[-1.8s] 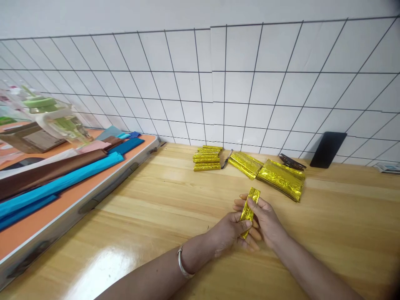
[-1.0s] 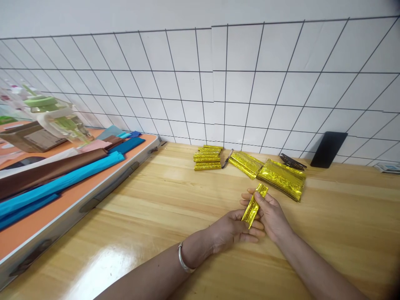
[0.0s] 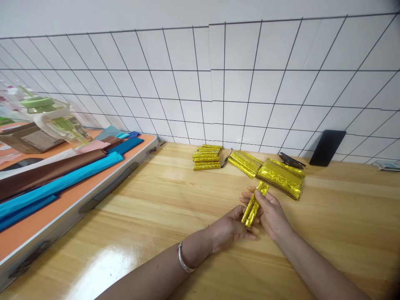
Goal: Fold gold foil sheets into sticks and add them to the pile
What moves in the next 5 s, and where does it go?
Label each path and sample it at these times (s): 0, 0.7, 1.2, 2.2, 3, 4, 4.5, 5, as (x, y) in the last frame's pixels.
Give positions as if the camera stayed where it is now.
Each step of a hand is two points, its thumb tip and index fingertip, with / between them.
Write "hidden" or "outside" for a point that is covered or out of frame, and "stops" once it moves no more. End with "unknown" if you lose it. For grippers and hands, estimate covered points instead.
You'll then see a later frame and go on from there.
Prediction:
folded gold foil sheet: (254, 204) (254, 205) (254, 206) (253, 214) (238, 194) (238, 209) (245, 221) (236, 204)
left hand: (252, 236)/(257, 216) (252, 236)/(258, 212) (254, 236)/(259, 213) (256, 224)/(256, 230) (227, 187)/(226, 187) (230, 191)/(228, 195) (238, 201)/(237, 204) (226, 188)/(224, 191)
right hand: (257, 191)/(251, 188) (256, 192)/(250, 189) (256, 192)/(250, 190) (256, 191)/(250, 192) (251, 195)/(250, 195) (240, 207)/(245, 216) (240, 207)/(247, 218) (241, 203)/(244, 213)

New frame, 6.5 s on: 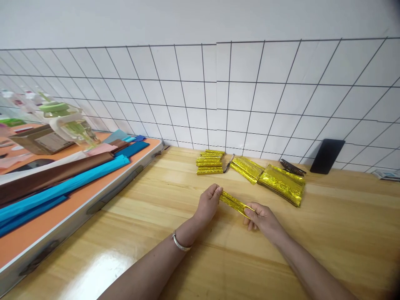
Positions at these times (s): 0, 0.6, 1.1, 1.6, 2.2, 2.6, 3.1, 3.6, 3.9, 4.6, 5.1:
folded gold foil sheet: (236, 205) (234, 202) (236, 200) (243, 214) (244, 218) (244, 215) (244, 210) (244, 209) (244, 209) (242, 213) (243, 215)
left hand: (222, 188)/(220, 197) (220, 187)/(219, 195) (223, 189)/(221, 198) (237, 207)/(235, 213) (241, 215)/(234, 224) (237, 213)/(233, 218) (233, 204)/(231, 209) (232, 201)/(230, 203) (233, 201)/(231, 203) (229, 205)/(225, 209) (229, 205)/(224, 208)
right hand: (246, 209)/(243, 213) (245, 210)/(242, 214) (251, 200)/(250, 206) (253, 212)/(251, 214) (254, 214)/(252, 216) (256, 212)/(254, 215) (259, 209)/(255, 212) (258, 212)/(256, 215) (258, 211)/(258, 215) (256, 217)/(263, 225) (256, 218)/(266, 227)

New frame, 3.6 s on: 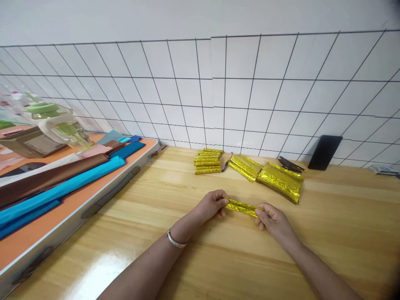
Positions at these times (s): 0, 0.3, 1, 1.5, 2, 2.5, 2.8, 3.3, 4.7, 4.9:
folded gold foil sheet: (242, 208) (243, 208) (241, 212) (242, 214) (246, 223) (246, 229) (248, 229) (247, 221) (248, 223) (248, 225)
left hand: (231, 201)/(229, 203) (231, 201)/(229, 202) (227, 204)/(224, 208) (228, 205)/(222, 208) (234, 213)/(230, 216) (242, 225)/(239, 227) (245, 223)/(241, 227) (239, 212)/(235, 217) (248, 236)/(246, 236) (250, 238)/(245, 237)
right hand: (256, 210)/(255, 213) (257, 210)/(256, 213) (254, 215)/(262, 223) (255, 217)/(264, 225) (252, 226)/(259, 235) (249, 228)/(255, 240) (249, 229)/(255, 239) (251, 227)/(256, 231) (250, 223)/(249, 221) (252, 218)/(251, 223)

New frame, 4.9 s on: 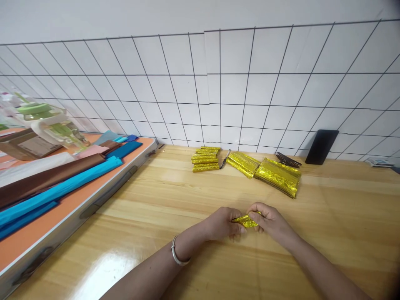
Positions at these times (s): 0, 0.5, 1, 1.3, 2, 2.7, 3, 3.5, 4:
folded gold foil sheet: (246, 220) (244, 213) (243, 212) (243, 214) (244, 218) (246, 221) (242, 224) (240, 225) (240, 233)
left hand: (248, 232)/(243, 231) (236, 211)/(230, 217) (234, 205)/(228, 213) (234, 208)/(227, 216) (237, 215)/(233, 221) (243, 217)/(238, 222) (235, 220)/(229, 225) (232, 220)/(226, 226) (237, 229)/(237, 232)
right hand: (250, 213)/(249, 218) (255, 209)/(254, 213) (253, 211)/(252, 215) (253, 211)/(252, 216) (252, 214)/(252, 219) (250, 218)/(251, 224) (250, 221)/(248, 227) (248, 222)/(248, 229) (243, 228)/(245, 235)

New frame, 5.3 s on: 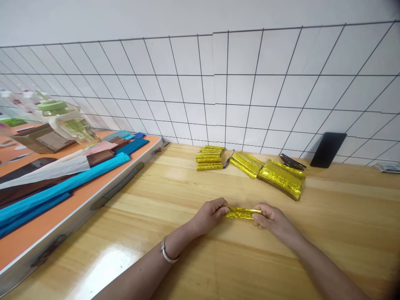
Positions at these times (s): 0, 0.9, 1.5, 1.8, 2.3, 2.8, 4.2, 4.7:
folded gold foil sheet: (242, 213) (240, 213) (241, 223) (241, 223) (240, 214) (241, 210) (245, 212) (246, 215)
left hand: (228, 208)/(226, 214) (231, 214)/(226, 206) (237, 227)/(233, 219) (238, 223)/(234, 222) (234, 214)/(230, 212) (233, 212)/(231, 210) (233, 217)/(235, 218) (236, 221)/(235, 222)
right hand: (254, 214)/(252, 217) (252, 215)/(249, 213) (248, 224)/(245, 228) (247, 226)/(244, 229) (251, 219)/(246, 213) (252, 214)/(250, 202) (258, 206)/(260, 204) (256, 208)/(258, 205)

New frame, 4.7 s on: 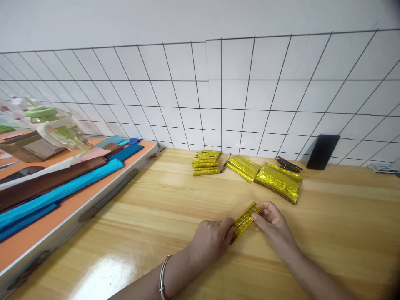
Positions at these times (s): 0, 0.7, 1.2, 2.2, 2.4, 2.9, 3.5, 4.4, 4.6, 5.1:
folded gold foil sheet: (243, 222) (239, 225) (241, 225) (246, 233) (245, 241) (243, 248) (242, 253) (246, 256) stops
left hand: (233, 228)/(232, 229) (233, 224)/(235, 221) (232, 226)/(235, 223) (240, 241)/(245, 236) (237, 239)/(245, 236) (237, 235)/(246, 224) (235, 232)/(236, 230) (230, 232)/(232, 230) stops
right hand: (253, 213)/(256, 210) (248, 219)/(247, 205) (249, 219)/(247, 204) (252, 221)/(248, 203) (254, 230)/(243, 209) (251, 237)/(243, 218) (246, 235)/(247, 236) (243, 237)/(246, 240) (246, 235)/(244, 234) (245, 235)/(242, 234)

